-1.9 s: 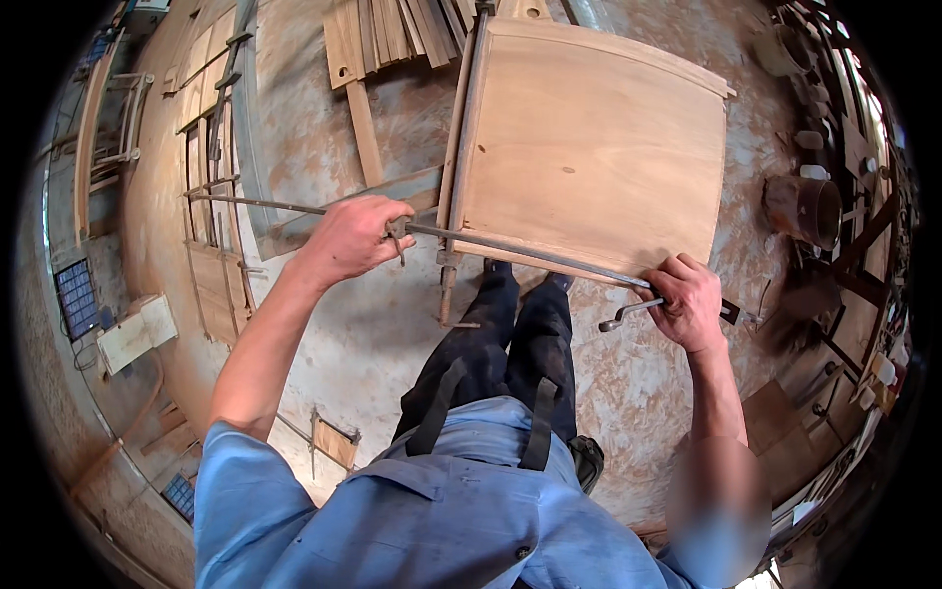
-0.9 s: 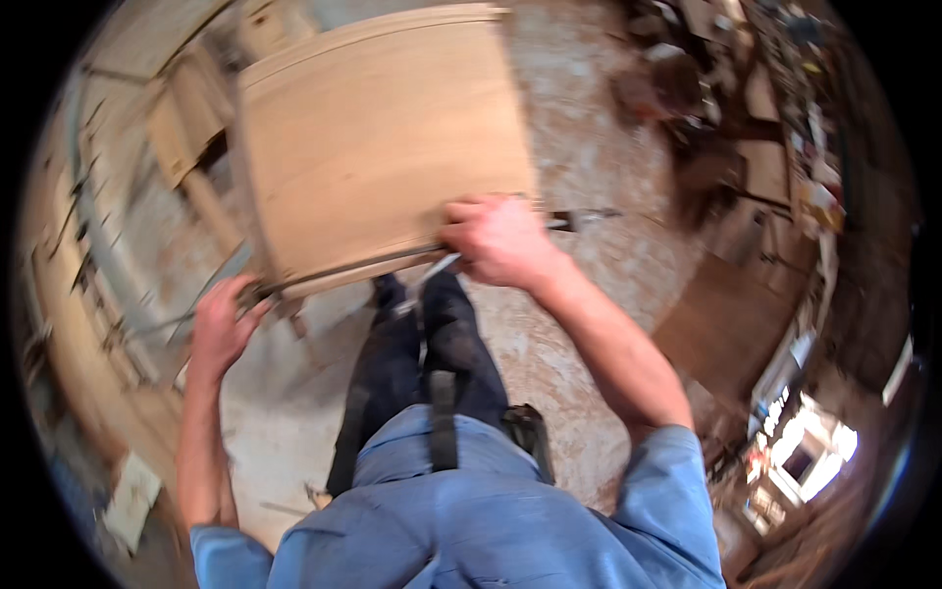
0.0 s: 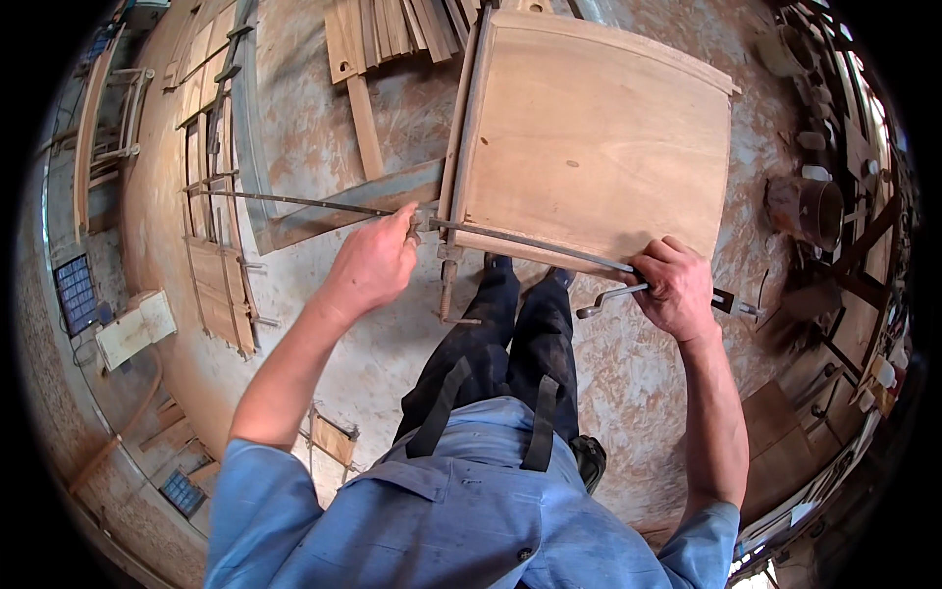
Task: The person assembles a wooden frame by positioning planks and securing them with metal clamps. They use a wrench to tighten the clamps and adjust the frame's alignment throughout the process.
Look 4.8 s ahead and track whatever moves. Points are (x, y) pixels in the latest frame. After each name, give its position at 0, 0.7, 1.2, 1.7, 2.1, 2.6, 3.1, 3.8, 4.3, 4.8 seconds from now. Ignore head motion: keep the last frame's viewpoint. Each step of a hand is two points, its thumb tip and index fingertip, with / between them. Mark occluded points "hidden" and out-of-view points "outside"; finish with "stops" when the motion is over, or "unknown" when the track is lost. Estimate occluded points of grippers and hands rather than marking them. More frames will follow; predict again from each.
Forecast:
double-ended ring wrench: (645, 289) (648, 288) (650, 287) (645, 286) (649, 284) (551, 217) (497, 207) (490, 272) (466, 281) (470, 270)
left hand: (408, 239)/(413, 205) (398, 212)/(419, 199) (417, 205)/(402, 206) (416, 204)/(420, 192) (421, 250)/(423, 205) (429, 242)/(426, 211) (430, 241)/(429, 210) (432, 240)/(423, 214) (425, 241)/(415, 221) (435, 240)/(415, 223)
right hand: (628, 278)/(640, 273) (629, 278)/(638, 270) (629, 277)/(638, 272) (628, 277)/(636, 268) (628, 276)/(635, 268) (540, 221)/(554, 229) (490, 218)/(500, 219) (488, 282)/(475, 272) (468, 285)/(455, 283) (474, 269)/(471, 299)

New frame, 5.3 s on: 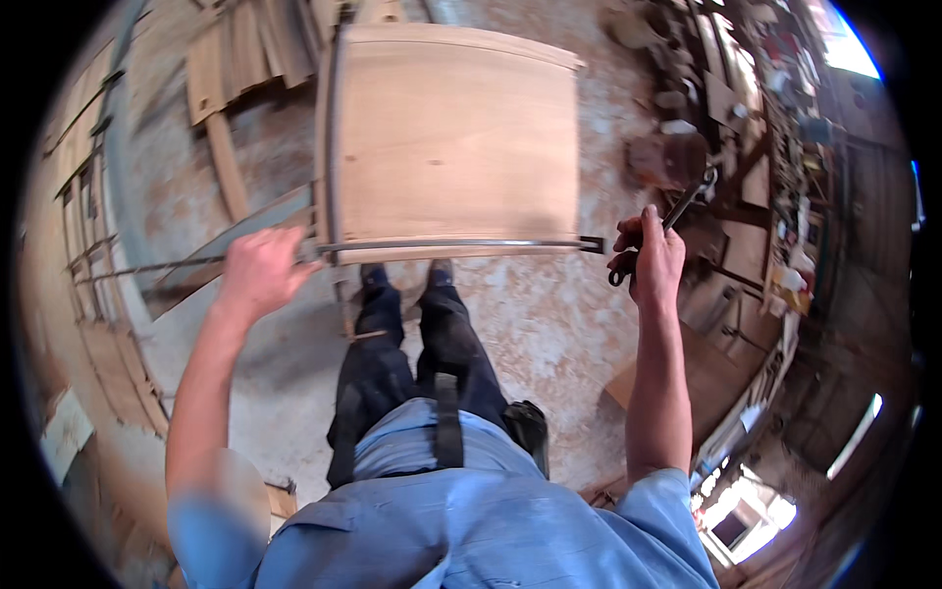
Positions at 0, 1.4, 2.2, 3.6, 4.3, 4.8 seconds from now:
long metal bar clamp: (361, 246) (381, 264) (383, 260) (358, 251) (361, 245) (359, 239)
double-ended ring wrench: (662, 228) (642, 274) (650, 264) (653, 285) (659, 235) (651, 217)
left hand: (314, 267)/(300, 234) (555, 260)/(549, 258) (560, 261)/(556, 254) (564, 256)/(557, 255) (566, 252)/(559, 250) (571, 253)/(565, 251)
right hand: (646, 207)/(625, 224) (628, 264)/(621, 243) (645, 256)/(624, 246) (643, 287)/(639, 269) (645, 235)/(637, 244) (638, 213)/(648, 237)

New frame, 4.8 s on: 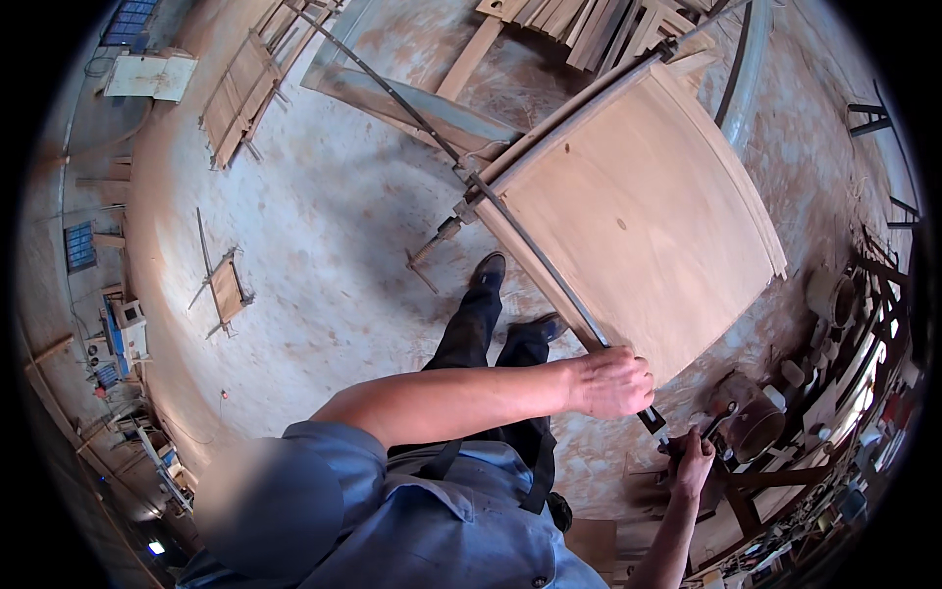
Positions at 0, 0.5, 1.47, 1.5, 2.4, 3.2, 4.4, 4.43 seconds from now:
long metal bar clamp: (503, 212) (511, 220) (519, 237) (518, 237) (482, 250) (494, 244) (491, 229) (489, 230)
double-ended ring wrench: (702, 436) (695, 420) (703, 443) (703, 445) (674, 444) (662, 425) (656, 457) (656, 456)
left hand: (630, 397)/(628, 391) (633, 404)/(628, 396) (638, 410)/(632, 401) (637, 410)/(632, 401) (621, 391)/(620, 387) (555, 304)/(574, 300) (548, 305)/(566, 292) (546, 306)/(565, 292)
right hand: (697, 423)/(684, 447) (684, 421)/(686, 438) (710, 433)/(684, 452) (710, 433)/(684, 452) (688, 420)/(665, 439) (676, 409)/(655, 414) (672, 446)/(654, 446) (673, 447)/(655, 446)

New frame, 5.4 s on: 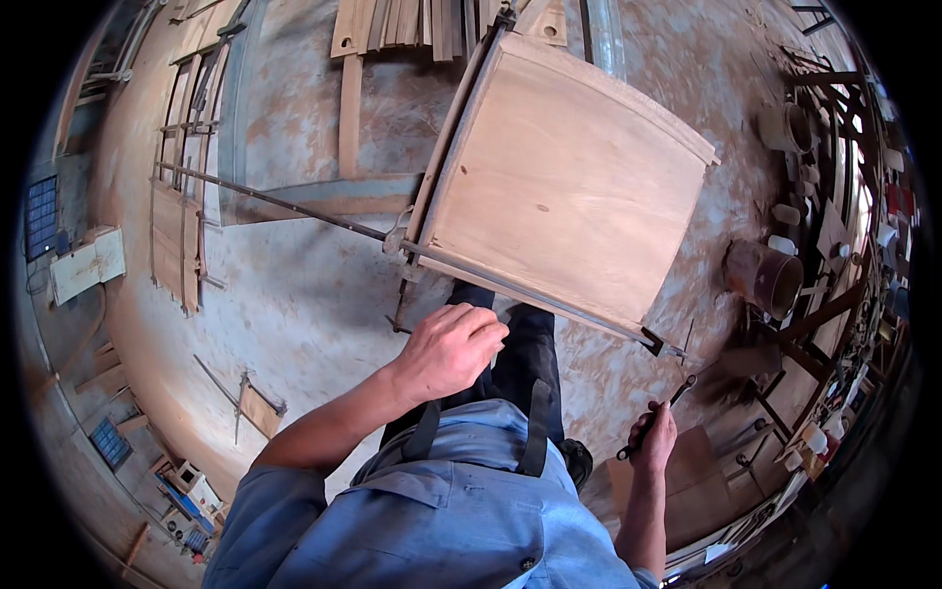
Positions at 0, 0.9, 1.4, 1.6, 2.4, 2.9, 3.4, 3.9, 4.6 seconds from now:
long metal bar clamp: (442, 259) (442, 259) (442, 259) (449, 271) (439, 285) (437, 287) (443, 283) (436, 275) (437, 270)
double-ended ring wrench: (655, 417) (654, 421) (689, 391) (692, 359) (683, 342) (678, 349) (683, 378) (680, 376) (690, 369)
left hand: (494, 346)/(502, 333) (478, 348)/(489, 336) (522, 316)/(540, 303) (545, 314)/(560, 298) (544, 324)/(550, 310) (546, 326)/(548, 315) (548, 331)/(549, 315) (554, 335)/(553, 320) (560, 324)/(555, 316)
right hand: (668, 401)/(651, 406) (663, 408)/(656, 415) (700, 368)/(680, 372) (694, 333)/(676, 343) (676, 318)/(670, 337) (669, 328)/(662, 342) (670, 368)/(679, 338) (684, 375)/(681, 348) (700, 347)/(681, 362)

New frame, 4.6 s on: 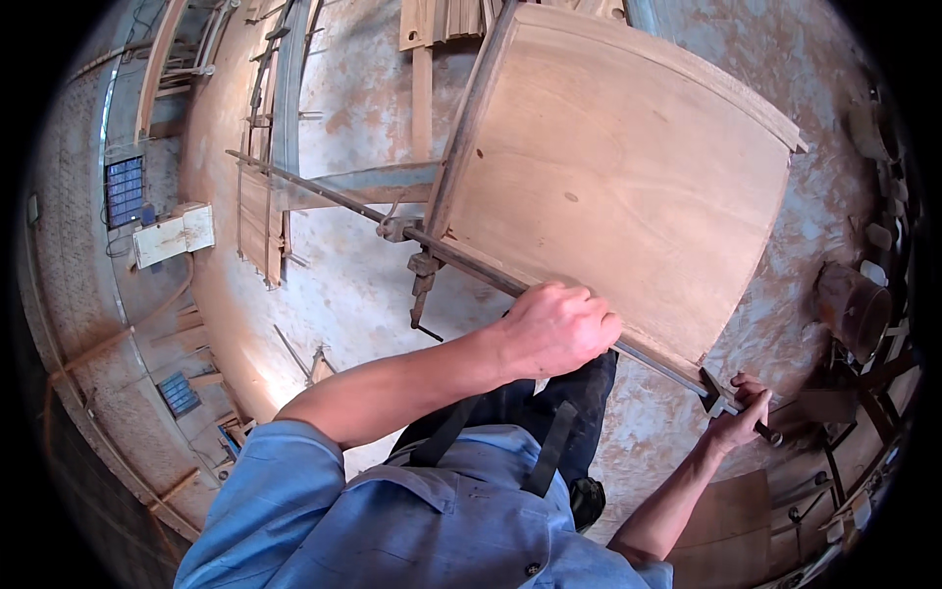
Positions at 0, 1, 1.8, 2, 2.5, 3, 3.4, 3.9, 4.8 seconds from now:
long metal bar clamp: (471, 265) (479, 261) (480, 250) (472, 241) (468, 229) (461, 218) (446, 227) stops
double-ended ring wrench: (751, 418) (747, 416) (751, 417) (750, 414) (771, 403) (776, 389) (763, 381) (734, 492) (666, 532)
long metal bar clamp: (275, 35) (275, 35) (275, 35) (275, 35) (275, 35) (275, 35) (275, 35) (275, 35) outside
left hand: (595, 342)/(586, 331) (607, 337)/(600, 334) (618, 334)/(613, 331) (623, 330)/(617, 326) (567, 338)/(564, 322) (463, 335)/(447, 319) (409, 347)/(395, 333) (271, 98)/(263, 91) (254, 96)/(254, 94)
right hand: (768, 393)/(743, 408) (771, 380)/(757, 395) (762, 374)/(753, 391) (778, 372)/(759, 386) (791, 364)/(775, 367) (785, 350)/(771, 357) (777, 349)/(762, 352) (765, 472)/(749, 465) (713, 512)/(696, 496)

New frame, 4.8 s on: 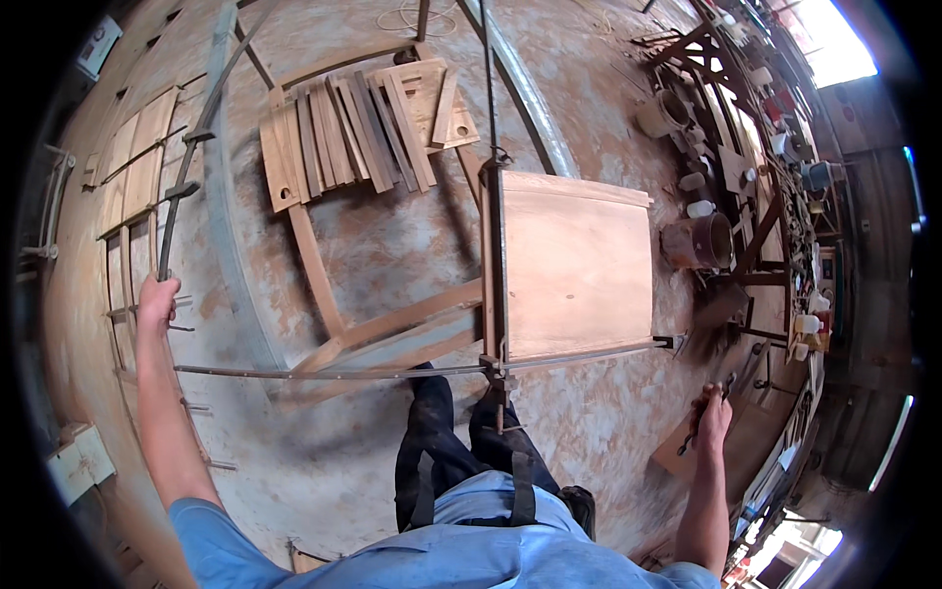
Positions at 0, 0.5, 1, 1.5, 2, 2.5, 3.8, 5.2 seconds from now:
double-ended ring wrench: (706, 412) (396, 125) (258, 143) (201, 207) (656, 416) (729, 365) (715, 406) (711, 425)
long metal bar clamp: (197, 133) (215, 106) (244, 126) (178, 127) (594, 497) (611, 529) (659, 504) (686, 364)
left hand: (172, 285)/(170, 283) (232, 258)/(228, 261) (282, 327)/(257, 308) (337, 456)/(285, 387) (612, 475)/(579, 414) (590, 516)/(597, 500) (678, 471)/(687, 460) (677, 399)/(674, 357)
right hand: (717, 381)/(701, 388) (372, 131)/(379, 154) (253, 148)/(268, 161) (216, 231)/(251, 190) (634, 439)/(642, 423) (709, 371)/(712, 362) (696, 421)/(704, 416) (709, 402)/(695, 415)

